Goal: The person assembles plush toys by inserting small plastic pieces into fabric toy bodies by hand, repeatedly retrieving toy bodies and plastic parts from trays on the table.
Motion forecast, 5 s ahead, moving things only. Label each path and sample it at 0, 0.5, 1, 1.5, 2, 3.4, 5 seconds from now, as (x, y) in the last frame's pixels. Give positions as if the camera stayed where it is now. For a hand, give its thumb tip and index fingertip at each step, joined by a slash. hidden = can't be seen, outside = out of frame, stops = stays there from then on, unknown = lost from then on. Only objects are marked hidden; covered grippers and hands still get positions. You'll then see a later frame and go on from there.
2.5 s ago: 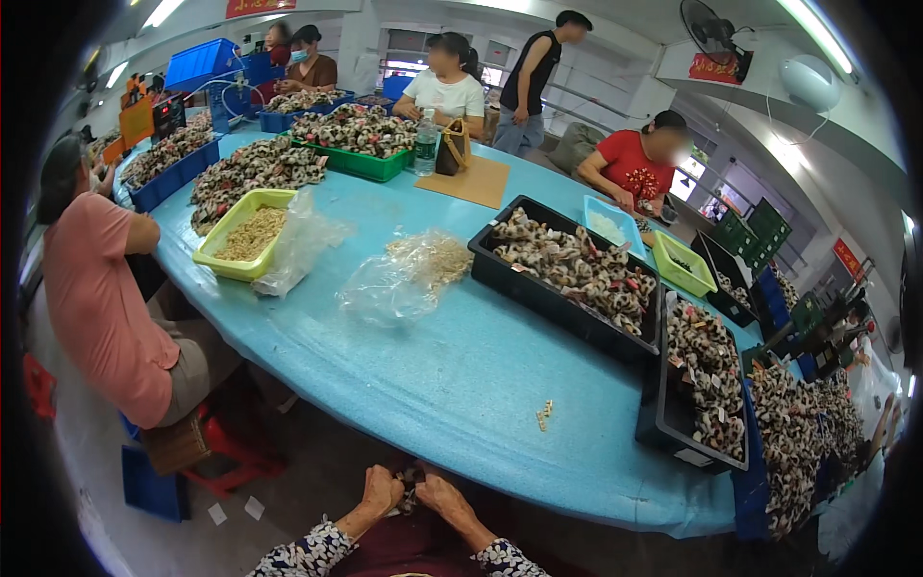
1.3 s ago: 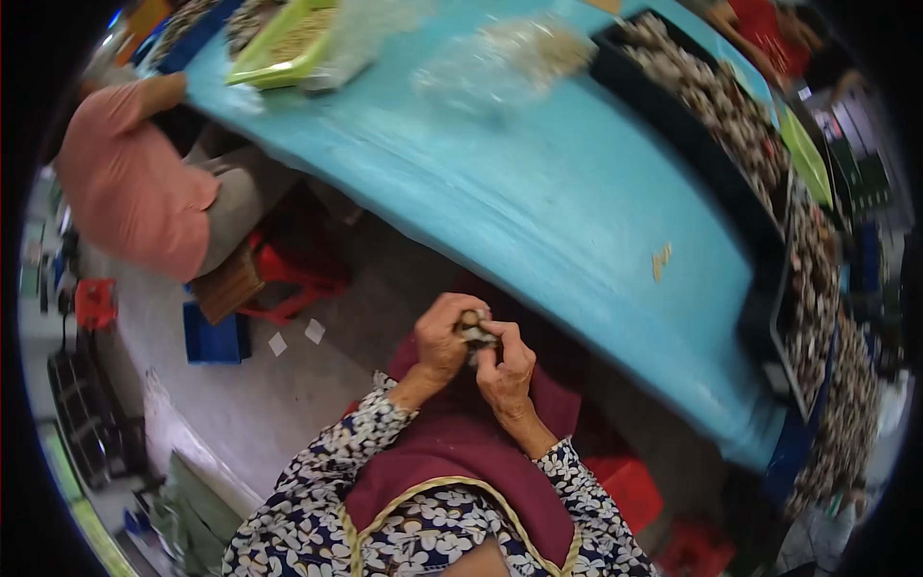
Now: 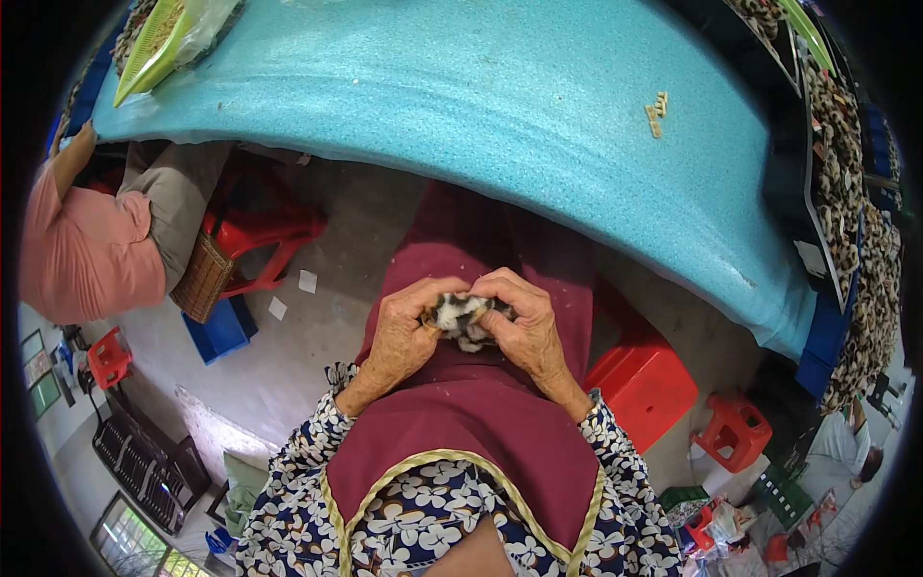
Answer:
leopard-print plush toy: (464, 319) (475, 303) (470, 313) (467, 306) (466, 308) (476, 336) hidden
left hand: (450, 306)/(459, 290) (465, 308)/(463, 290) (466, 321)/(475, 302) (462, 315)/(468, 291) (468, 325)/(471, 304) (483, 358)/(487, 315) (456, 276)/(466, 284)
right hand: (479, 318)/(476, 296) (490, 280)/(487, 282) (485, 276)/(495, 280) (485, 292)/(485, 285) (494, 331)/(497, 314) (507, 330)/(507, 328) (712, 152)/(707, 142)

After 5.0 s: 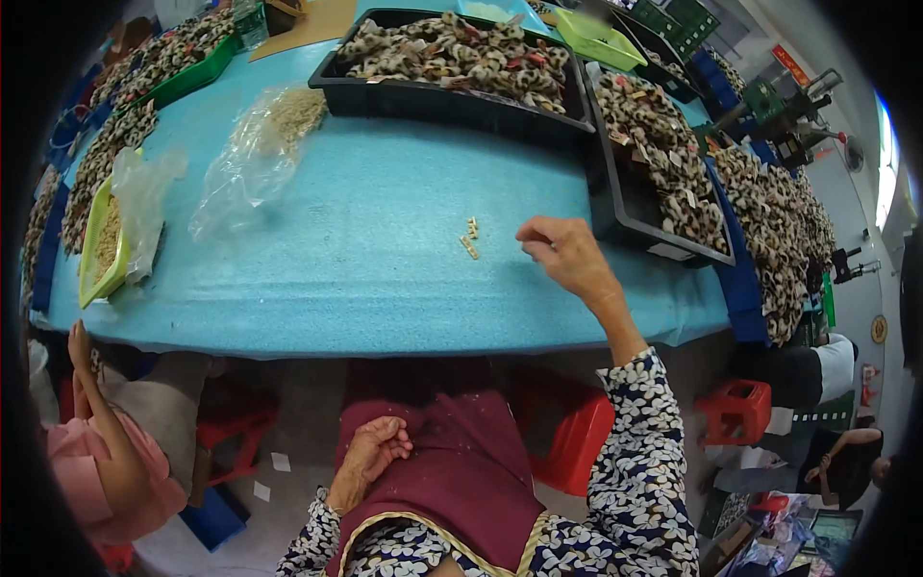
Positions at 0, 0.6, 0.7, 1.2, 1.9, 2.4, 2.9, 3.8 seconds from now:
leopard-print plush toy: hidden hidden hidden (621, 189) (607, 227) (449, 335) (437, 357) (412, 384)
left hand: (390, 423)/(400, 427) (379, 420)/(388, 424) (375, 422)/(384, 425) (372, 417)/(379, 420) (431, 409)/(440, 384) (398, 310)/(435, 302) (405, 334)/(414, 338) (363, 382)/(386, 368)
right hand: (527, 238)/(522, 233) (680, 178)/(685, 154) (687, 176)/(694, 144) (631, 205)/(627, 189) (645, 222)/(636, 217) (495, 308)/(469, 312) (464, 343)/(454, 319) (440, 379)/(425, 351)

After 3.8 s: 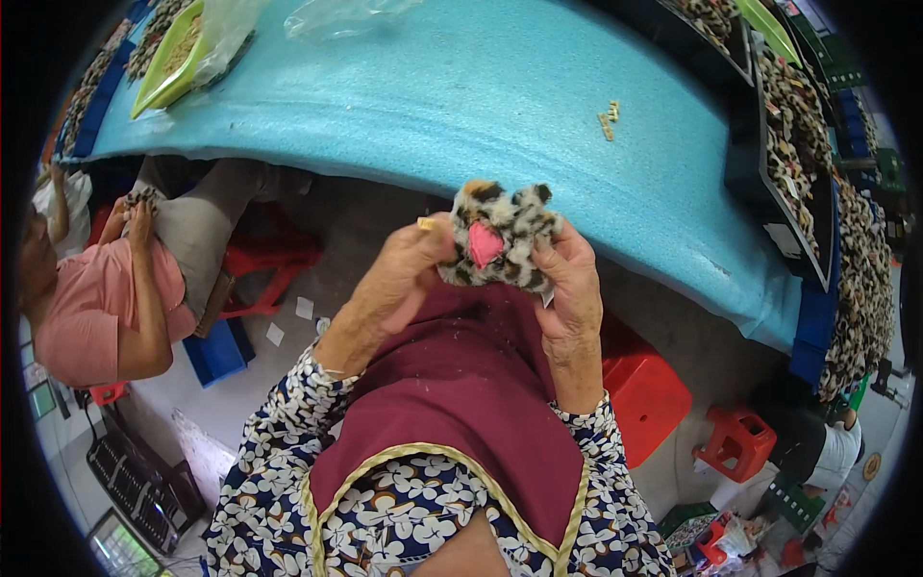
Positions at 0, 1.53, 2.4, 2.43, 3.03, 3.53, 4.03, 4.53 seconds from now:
leopard-print plush toy: (498, 238) (514, 285) (453, 279) (453, 283) (486, 326) (483, 334) (471, 316) (476, 306)
left hand: (445, 215)/(473, 213) (517, 255)/(521, 250) (463, 214)/(474, 222) (462, 219)/(475, 224) (477, 298)/(496, 301) (467, 306)/(493, 315) (467, 303)/(475, 314) (473, 305)/(477, 309)
right hand: (534, 242)/(524, 209) (526, 226)/(513, 229) (471, 223)/(471, 226) (478, 228)/(478, 229) (500, 267)/(496, 273) (502, 286)/(497, 286) (492, 321)/(493, 326) (479, 330)/(491, 340)

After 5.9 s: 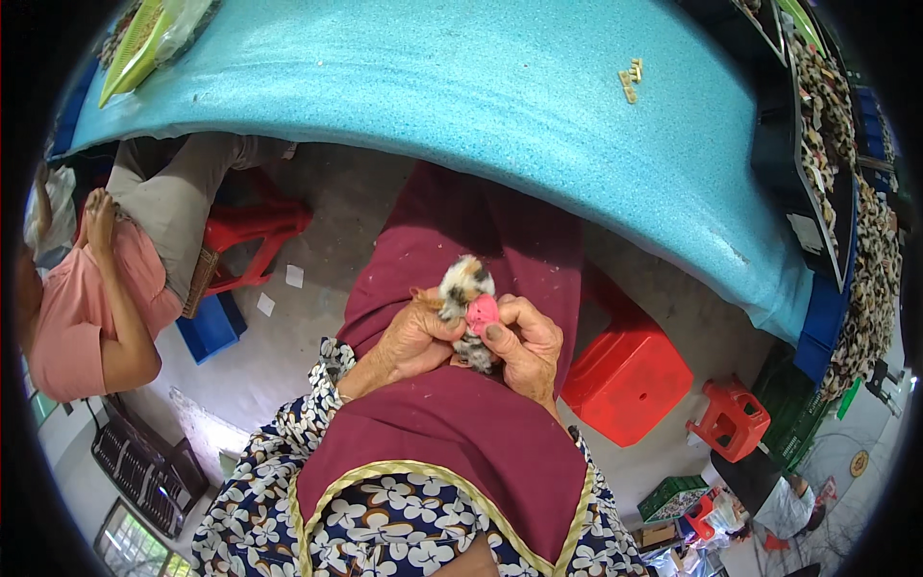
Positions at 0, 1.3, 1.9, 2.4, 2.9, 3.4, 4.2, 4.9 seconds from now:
leopard-print plush toy: (470, 306) (487, 287) (444, 266) (441, 270) (450, 265) (444, 273) (458, 260) (470, 284)
small beige plastic piece: hidden hidden hidden (628, 77) (667, 116) (695, 158) (489, 284) (491, 299)
left hand: (465, 318)/(479, 291) (477, 281)/(492, 290) (447, 264)/(456, 263) (442, 264)/(451, 257) (448, 256)/(458, 252) (447, 261)/(456, 253) (456, 255)/(466, 259) (472, 282)/(483, 298)
right hand: (485, 325)/(489, 327) (502, 294)/(495, 312) (691, 122)/(682, 111) (640, 76)/(632, 67) (677, 122)/(681, 112) (698, 170)/(703, 157) (500, 281)/(506, 266) (497, 300)/(499, 292)

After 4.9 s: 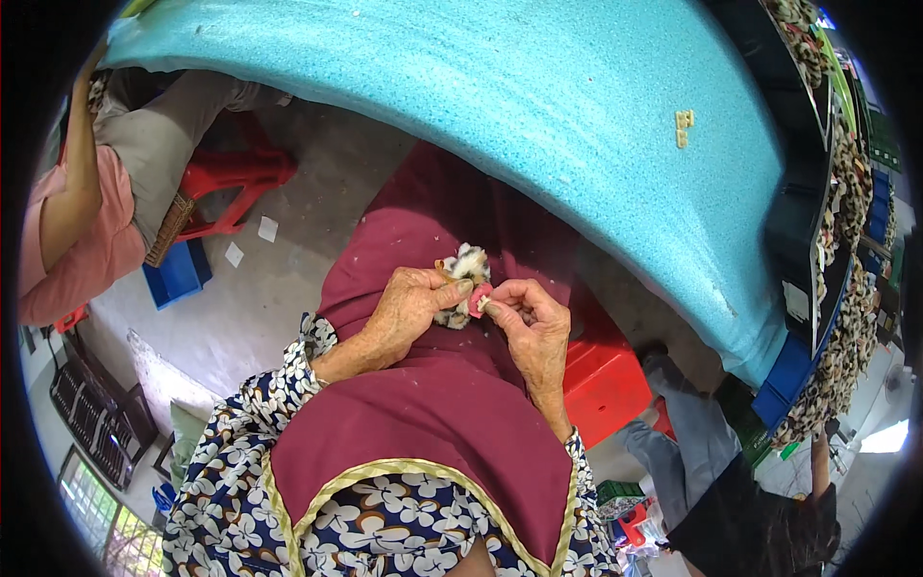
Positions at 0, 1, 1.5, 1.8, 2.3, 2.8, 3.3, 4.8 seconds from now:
leopard-print plush toy: (464, 284) (503, 298) (474, 286) (477, 300) (478, 295) (479, 301) (479, 297) (411, 424)
small beige plastic piece: (483, 303) (480, 312) (479, 316) (483, 319) (490, 324) (492, 319) (490, 319) hidden
left hand: (468, 283)/(475, 300) (503, 332)/(505, 306) (477, 320)/(475, 301) (485, 325)/(485, 311) (476, 297)/(484, 300) (478, 310)/(486, 307) (490, 329)/(490, 310) (390, 425)/(399, 413)
right hand: (489, 305)/(493, 297) (486, 313)/(488, 301) (485, 325)/(487, 308) (486, 335)/(488, 317) (505, 325)/(500, 313) (503, 316)/(511, 295) (501, 313)/(508, 290) (425, 449)/(445, 452)

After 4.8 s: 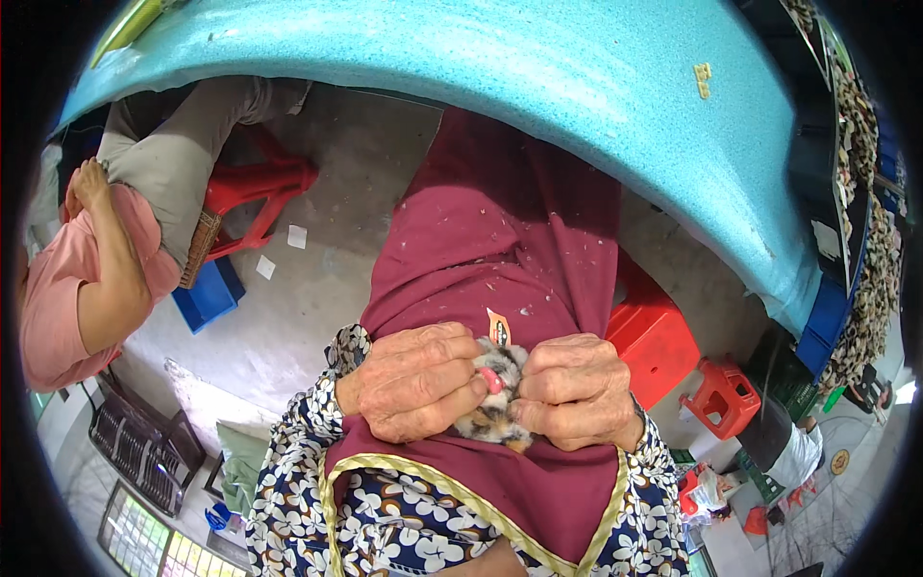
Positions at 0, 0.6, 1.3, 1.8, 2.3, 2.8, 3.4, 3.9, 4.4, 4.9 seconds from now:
leopard-print plush toy: (495, 394) (512, 382) (558, 364) (557, 336) (561, 326) (563, 350) (569, 337) (572, 330) (581, 326) (586, 359)
left hand: (471, 400)/(483, 383) (484, 385)/(489, 361) (509, 373)/(531, 346) (516, 369)/(538, 334) (535, 363)/(536, 348) (552, 358)/(538, 310) (557, 345)/(540, 306) (561, 342)/(542, 297) (570, 350)/(565, 281) (523, 375)/(534, 344)
right hand: (510, 418)/(532, 417) (527, 394)/(534, 390) (550, 372)/(555, 325) (536, 343)/(557, 291) (535, 346)/(555, 283) (541, 364)/(565, 314) (543, 353)/(579, 303) (542, 348)/(580, 301) (536, 329)/(582, 280) (558, 359)/(590, 311)

